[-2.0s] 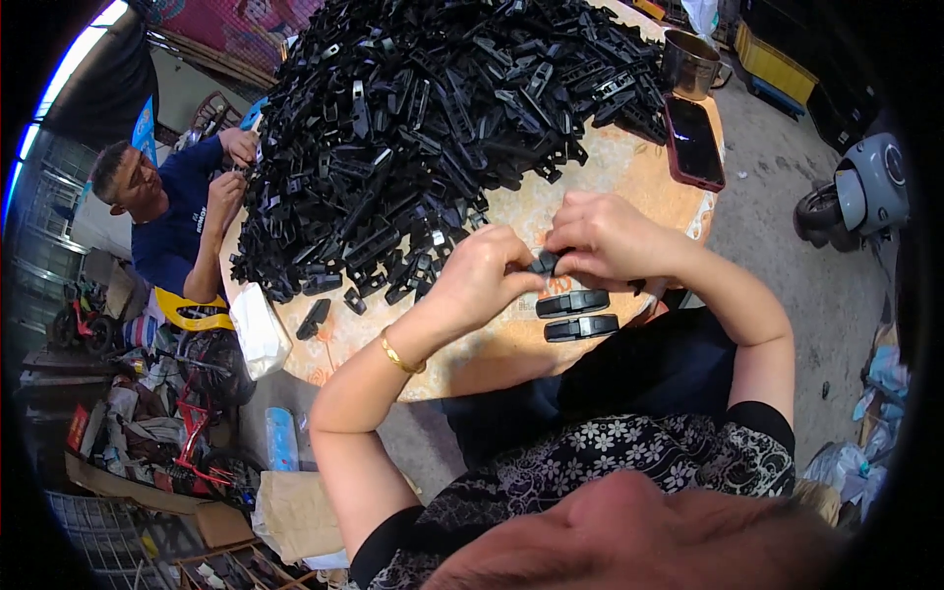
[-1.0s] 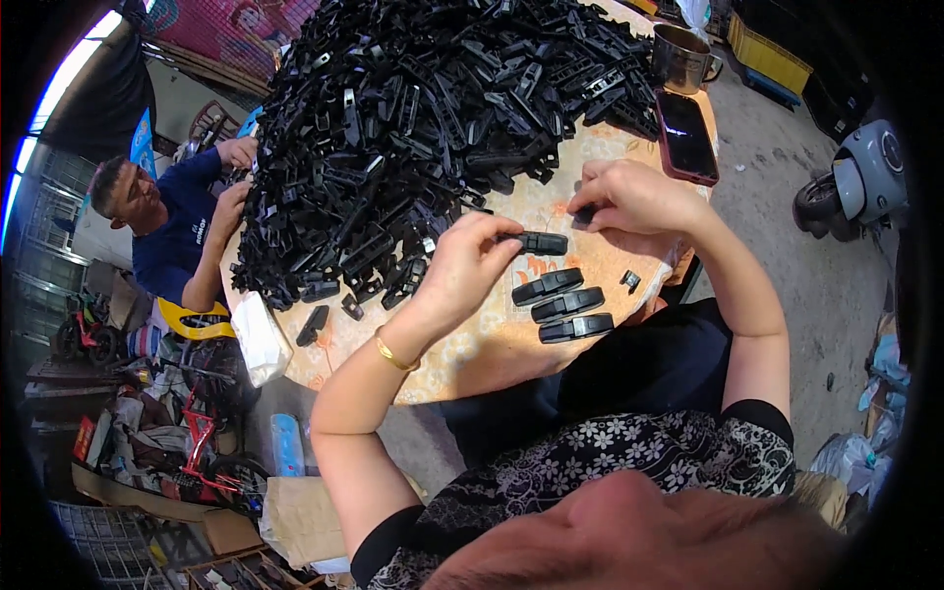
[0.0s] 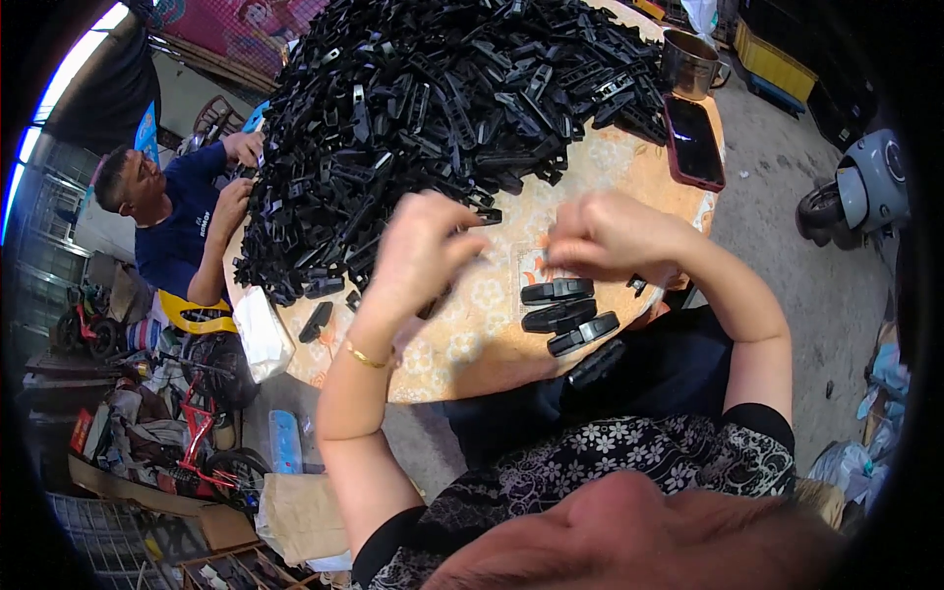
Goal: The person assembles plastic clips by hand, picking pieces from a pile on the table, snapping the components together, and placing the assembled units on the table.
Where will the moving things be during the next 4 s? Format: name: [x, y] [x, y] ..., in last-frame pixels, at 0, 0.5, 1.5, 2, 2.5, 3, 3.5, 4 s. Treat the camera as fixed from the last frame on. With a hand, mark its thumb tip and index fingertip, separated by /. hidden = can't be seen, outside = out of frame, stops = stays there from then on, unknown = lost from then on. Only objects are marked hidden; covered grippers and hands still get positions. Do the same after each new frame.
black plastic clip: hidden hidden [543, 244] [550, 251] [564, 280] stops
left hand: [478, 242]/[466, 225] [386, 244]/[379, 227] [542, 264]/[541, 249] [537, 267]/[531, 256] [384, 219]/[362, 202] [522, 246]/[521, 228] [527, 258]/[522, 242] [525, 259]/[525, 242]
right hand: [559, 269]/[564, 258] [559, 198]/[545, 176] [579, 247]/[569, 223] [565, 263]/[559, 238] [571, 166]/[567, 137] [577, 170]/[578, 157] [577, 237]/[562, 218] [583, 240]/[569, 222]

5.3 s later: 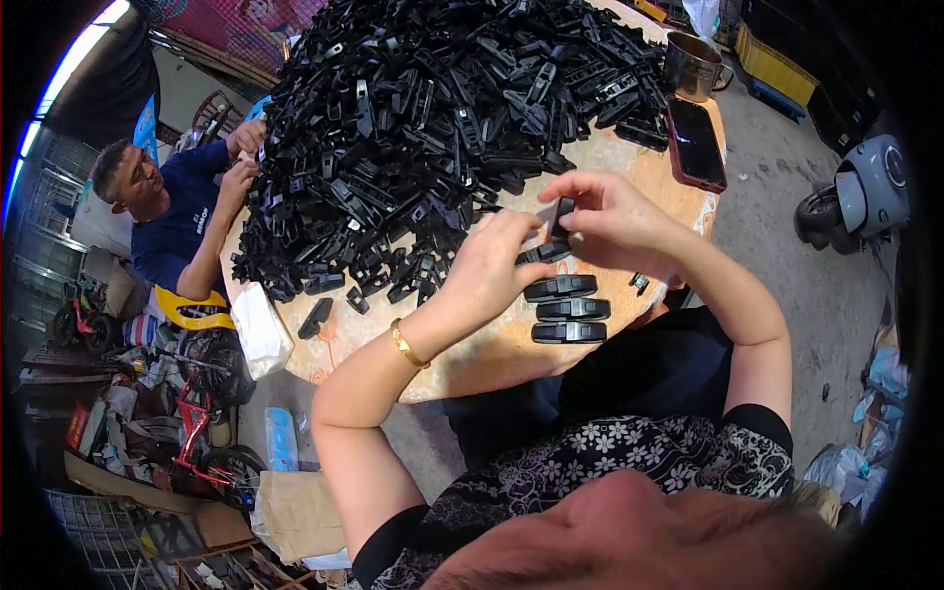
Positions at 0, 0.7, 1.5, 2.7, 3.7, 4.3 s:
black plastic clip: [561, 286] [592, 277] [585, 326] stops
black plastic clip: [543, 252] [537, 255] [549, 276] [606, 295] stops
black plastic clip: hidden hidden hidden [559, 239] [563, 290] [563, 290]
left hand: [546, 266]/[539, 232] [519, 255]/[518, 232] [535, 284]/[524, 267] [531, 242]/[558, 223] [548, 234]/[537, 226] [534, 257]/[527, 243]
right hand: [562, 224]/[539, 202] [570, 249]/[562, 225] [561, 276]/[555, 260] [595, 174]/[598, 175] [563, 243]/[554, 213] [591, 244]/[582, 220]

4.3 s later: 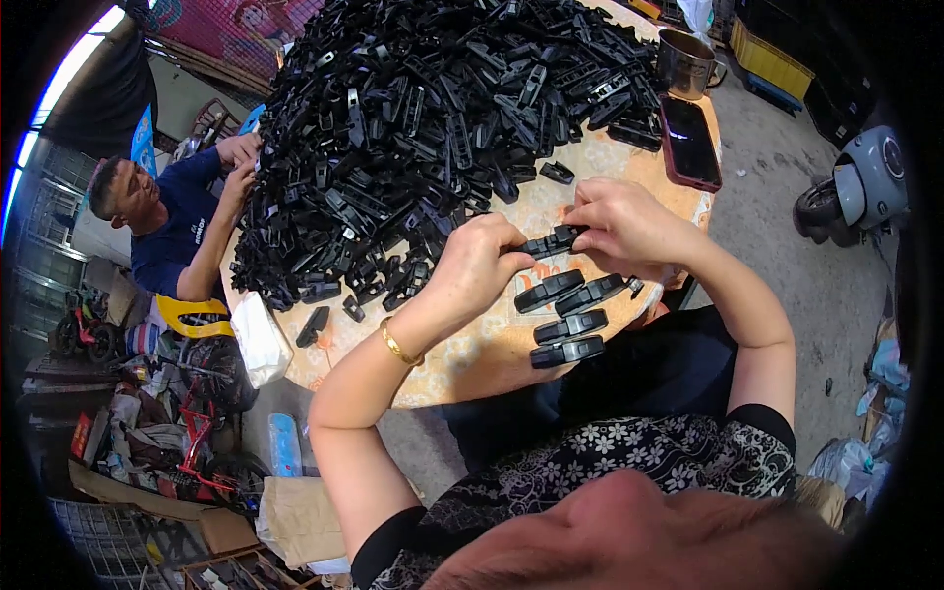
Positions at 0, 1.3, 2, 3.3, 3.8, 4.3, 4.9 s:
black plastic clip: [543, 245] [574, 342] stops
black plastic clip: hidden [526, 229] [548, 237] [564, 312] stops
black plastic clip: hidden hidden hidden [529, 227] [541, 254] [541, 263] [555, 298]
left hand: [526, 262]/[519, 248] [539, 229]/[528, 219] [534, 253]/[527, 237] [536, 264]/[543, 250] [529, 273]/[522, 255] [536, 285]/[521, 268] [518, 218]/[531, 189]
right hand: [584, 247]/[573, 222] [582, 233]/[571, 208] [588, 241]/[574, 216] [568, 217]/[562, 214] [570, 259]/[559, 236] [560, 275]/[547, 252] [541, 184]/[521, 168]

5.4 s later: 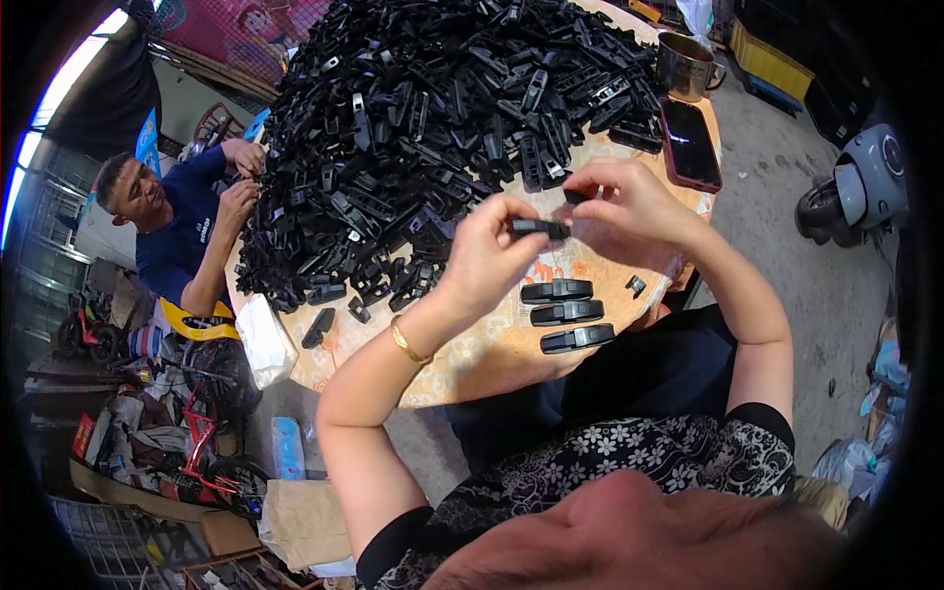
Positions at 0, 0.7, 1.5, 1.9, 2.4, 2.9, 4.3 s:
black plastic clip: [535, 229] [554, 261] [568, 282] stops
black plastic clip: hidden hidden hidden [495, 205] [519, 257] [543, 252] [556, 272]
left hand: [542, 245]/[533, 221] [548, 274]/[540, 259] [452, 195]/[461, 172] [486, 191]/[474, 175] [514, 223]/[541, 209] [539, 269]/[530, 249] [533, 248]/[535, 238]
right hand: [580, 214]/[571, 188] [575, 269]/[564, 251] [560, 237]/[551, 222] [572, 228]/[567, 206] [573, 219]/[564, 192] [570, 243]/[559, 223] [577, 203]/[568, 190]

